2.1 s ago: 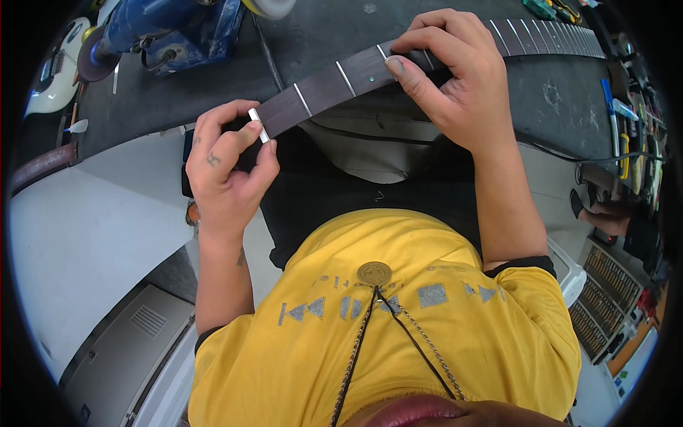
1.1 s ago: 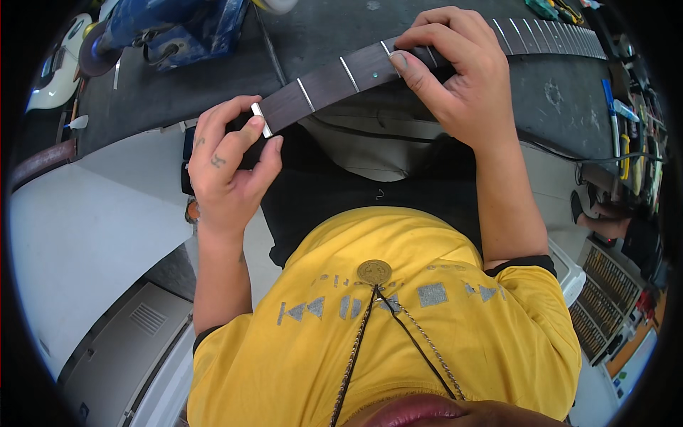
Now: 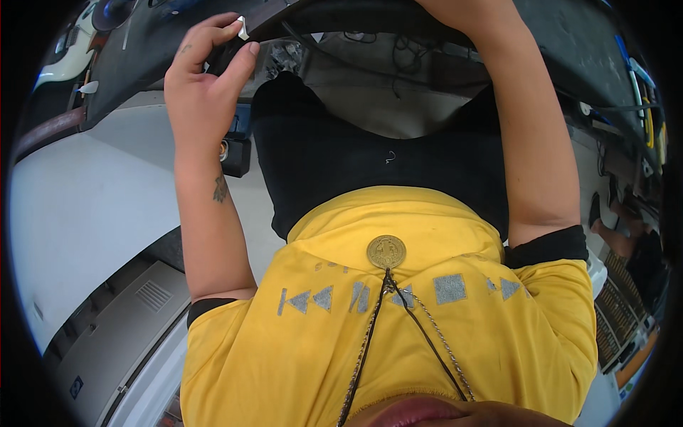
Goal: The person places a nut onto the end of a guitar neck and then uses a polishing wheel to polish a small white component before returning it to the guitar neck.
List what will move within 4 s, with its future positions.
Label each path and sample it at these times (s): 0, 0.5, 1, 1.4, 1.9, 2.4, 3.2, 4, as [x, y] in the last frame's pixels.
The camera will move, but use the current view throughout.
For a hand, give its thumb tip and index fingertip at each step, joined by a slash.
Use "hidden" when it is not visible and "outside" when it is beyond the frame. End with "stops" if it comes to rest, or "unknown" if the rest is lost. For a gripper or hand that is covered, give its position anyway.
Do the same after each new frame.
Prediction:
small white guitar nut: [242, 28] [245, 24] [251, 22] [251, 22] [251, 25] [253, 34] [257, 27] [259, 26]
dark fretted guitar neck: [357, 3] outside outside [314, 1] outside outside stops
left hand: [253, 42]/[241, 24] [245, 36]/[242, 27] [246, 33]/[247, 19] [250, 34]/[250, 23] [248, 38]/[248, 26] [256, 50]/[249, 34] [265, 45]/[254, 31] [267, 46]/[255, 31]

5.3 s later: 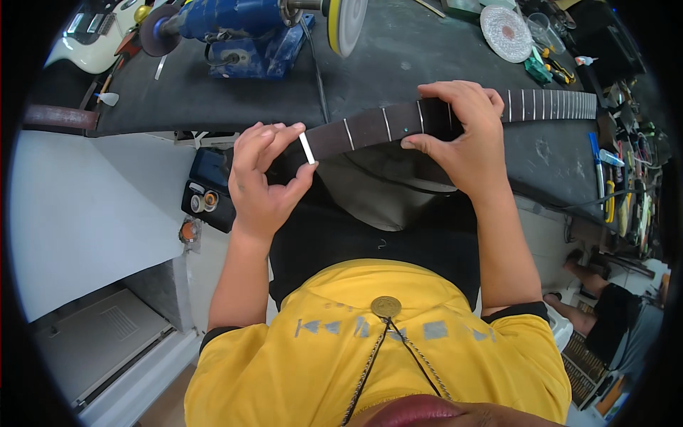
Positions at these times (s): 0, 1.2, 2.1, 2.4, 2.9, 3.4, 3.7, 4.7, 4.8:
small white guitar nut: [306, 147] [307, 150] [304, 143] [300, 137] [299, 136] [295, 127] [294, 122] [289, 114] [289, 113]
dark fretted guitar neck: [429, 116] [429, 115] [424, 111] [424, 106] [427, 109] [422, 104] [414, 97] [379, 98] [380, 99]
left hand: [310, 160]/[279, 131] [308, 166]/[308, 144] [300, 164]/[304, 143] [300, 161]/[298, 142] [302, 155]/[299, 141] [297, 150]/[293, 129] [297, 142]/[291, 122] [276, 117]/[288, 107] [277, 117]/[288, 108]
right hand: [411, 142]/[425, 96] [411, 146]/[428, 100] [409, 137]/[422, 91] [404, 133]/[421, 90] [404, 135]/[422, 94] [402, 121]/[418, 89] [402, 114]/[420, 91] [401, 98]/[420, 88] [401, 98]/[419, 89]

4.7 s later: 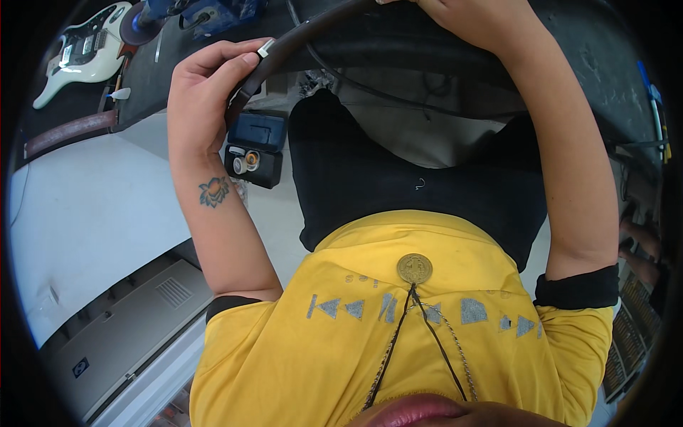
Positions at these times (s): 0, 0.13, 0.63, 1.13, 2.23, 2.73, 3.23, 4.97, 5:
small white guitar nut: [265, 48] [265, 48] [267, 49] [274, 52] [274, 50] [278, 51] [279, 52] [291, 63] [292, 63]
dark fretted guitar neck: [357, 5] [359, 6] [361, 8] [376, 11] [368, 11] [375, 11] [376, 12] [424, 3] [425, 1]
left hand: [251, 54]/[264, 42] [252, 54]/[264, 43] [256, 54]/[264, 44] [263, 54]/[269, 50] [264, 53]/[270, 48] [268, 54]/[273, 50] [269, 56]/[273, 51] [297, 81]/[284, 67] [298, 81]/[284, 67]
right hand: outside outside [381, 0]/outside [392, 7]/outside [389, 8]/outside [391, 10]/outside [392, 11]/outside [406, 20]/outside [405, 22]/outside

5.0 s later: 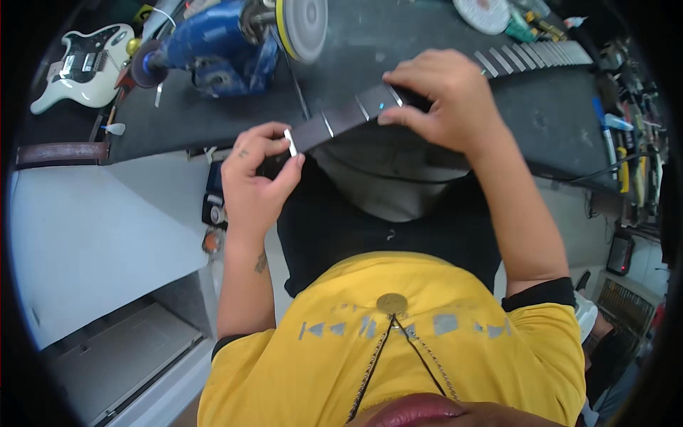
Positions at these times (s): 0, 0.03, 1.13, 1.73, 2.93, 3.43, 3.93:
small white guitar nut: [290, 143] [291, 143] [321, 171] [339, 7] [325, 21] [324, 21] [321, 36]
left hand: [294, 159]/[285, 147] [295, 159]/[285, 147] [298, 178]/[288, 117] [232, 105]/[233, 91] unknown
right hand: [390, 111]/[398, 75] [389, 113]/[397, 76] [336, 179]/[318, 156] [335, 17]/[330, 2] [324, 29]/[320, 15] [322, 30]/[319, 16] [321, 43]/[314, 29]

